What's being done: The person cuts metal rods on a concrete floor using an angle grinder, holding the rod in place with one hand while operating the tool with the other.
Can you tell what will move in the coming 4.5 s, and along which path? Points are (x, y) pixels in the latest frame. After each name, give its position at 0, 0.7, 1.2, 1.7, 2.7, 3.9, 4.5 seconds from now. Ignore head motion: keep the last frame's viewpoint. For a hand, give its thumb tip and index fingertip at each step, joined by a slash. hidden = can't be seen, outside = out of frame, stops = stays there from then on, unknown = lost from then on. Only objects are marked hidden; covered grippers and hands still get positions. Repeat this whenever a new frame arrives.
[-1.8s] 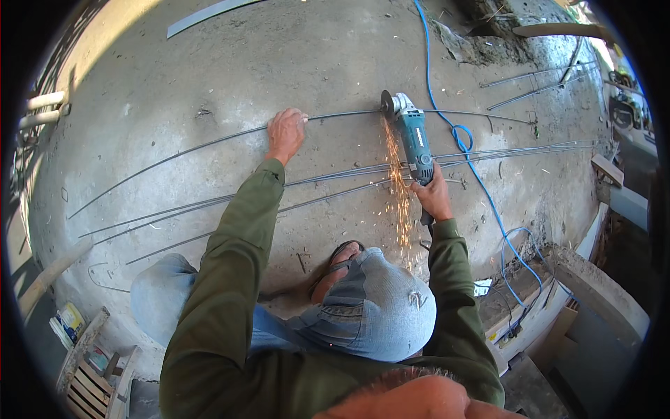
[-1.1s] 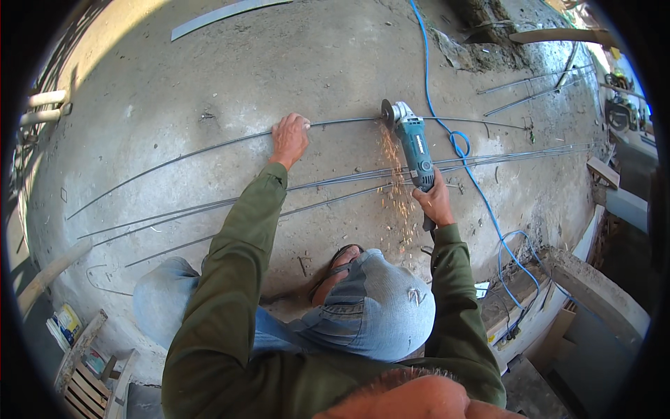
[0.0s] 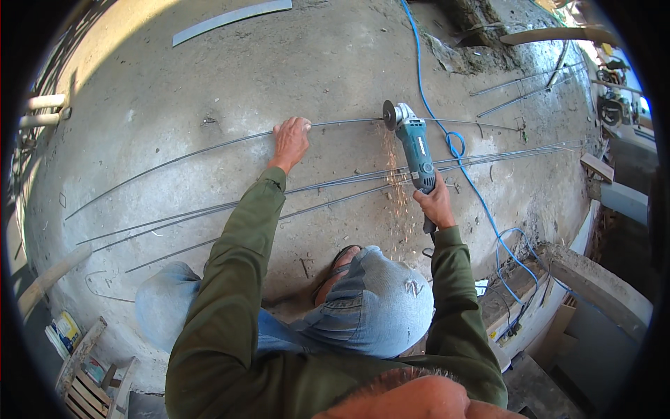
teal angle grinder: (416, 151) (417, 151) (417, 148) (417, 146) (423, 143) stops

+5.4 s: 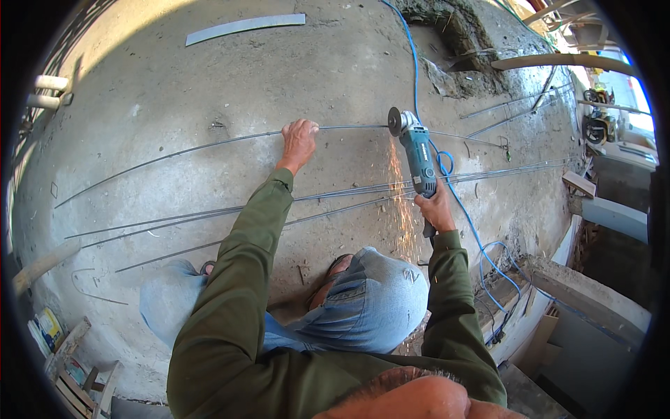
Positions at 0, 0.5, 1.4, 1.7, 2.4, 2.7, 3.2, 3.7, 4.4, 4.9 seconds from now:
teal angle grinder: (418, 157) (436, 176) (403, 144) (398, 137) (379, 143) (379, 145) (391, 144) (387, 144) (399, 146) (390, 144)
long thin metal rod: (243, 137) (239, 136) (241, 119) stops
long thin metal rod: (304, 197) (304, 197) (304, 197) (304, 197) (304, 197) (285, 197) (292, 197) (293, 185) (277, 142) (271, 142)
left hand: (315, 129)/(316, 126) (308, 124)/(309, 121) (198, 201)/(196, 189) (196, 207)/(195, 202) (189, 215)/(188, 214) (186, 208)/(185, 208) (222, 215)/(221, 204) (209, 202)/(209, 200) (218, 152)/(216, 152) (213, 155)/(213, 153)
right hand: (417, 199)/(425, 183) (423, 208)/(431, 203) (399, 175)/(404, 175) (388, 170)/(394, 168) (362, 178)/(372, 166) (364, 180)/(374, 167) (373, 177)/(382, 168) (371, 180)/(382, 168) (386, 179)/(391, 177) (384, 172)/(387, 177)

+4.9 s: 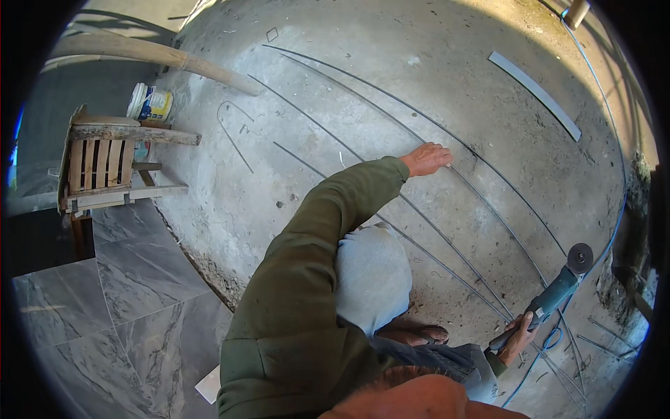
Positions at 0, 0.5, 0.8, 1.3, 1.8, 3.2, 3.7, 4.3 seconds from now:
teal angle grinder: (552, 297) (549, 283) (550, 279) (550, 280) (550, 280) (546, 332) (533, 343) (529, 346)
long thin metal rod: (487, 162) (487, 162) (487, 162) (487, 162) (487, 162) (482, 159) (473, 162) (470, 172)
long thin metal rod: (484, 199) (472, 189) (472, 188) (474, 186) (477, 187) (489, 205) stops
left hand: (442, 163)/(444, 161) (399, 127)/(402, 127) (394, 122)/(397, 122) (393, 118)/(395, 117) (393, 117)/(394, 116) (510, 196)/(516, 191) (504, 193)/(506, 191) (502, 213)/(504, 210)
right hand: (532, 312)/(527, 315) (531, 300)/(525, 304) (530, 297)/(526, 301) (530, 298)/(527, 301) (531, 297)/(525, 303) (524, 339)/(522, 340) (512, 349)/(510, 350) (509, 350)/(506, 350)

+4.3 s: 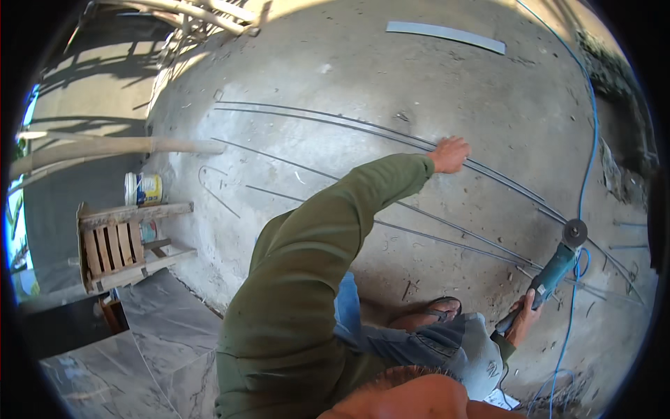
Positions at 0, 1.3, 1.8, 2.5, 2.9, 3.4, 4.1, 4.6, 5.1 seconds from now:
teal angle grinder: (553, 272) (553, 262) (551, 266) (550, 246) (552, 241) stops
long thin metal rod: (408, 136) (404, 137) (406, 142) (391, 139) stops
right hand: (531, 287)/(530, 289) (536, 277)/(531, 282) (532, 280)/(530, 286) (526, 276)/(538, 268) (529, 276)/(541, 263) stops

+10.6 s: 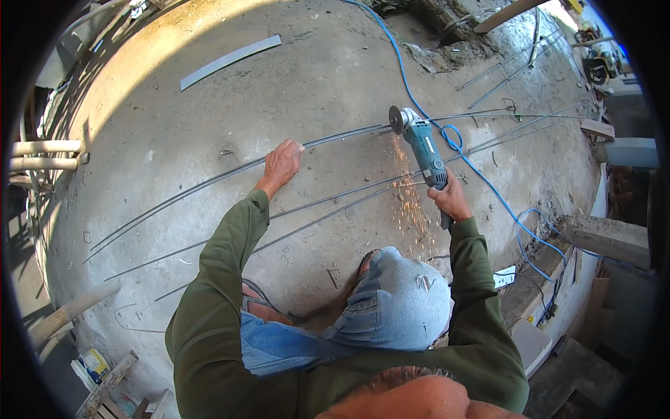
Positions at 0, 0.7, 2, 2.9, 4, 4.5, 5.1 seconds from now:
left hand: (302, 149)/(298, 149) (303, 149)/(299, 148) (304, 154)/(300, 153) (322, 148)/(313, 154) stops

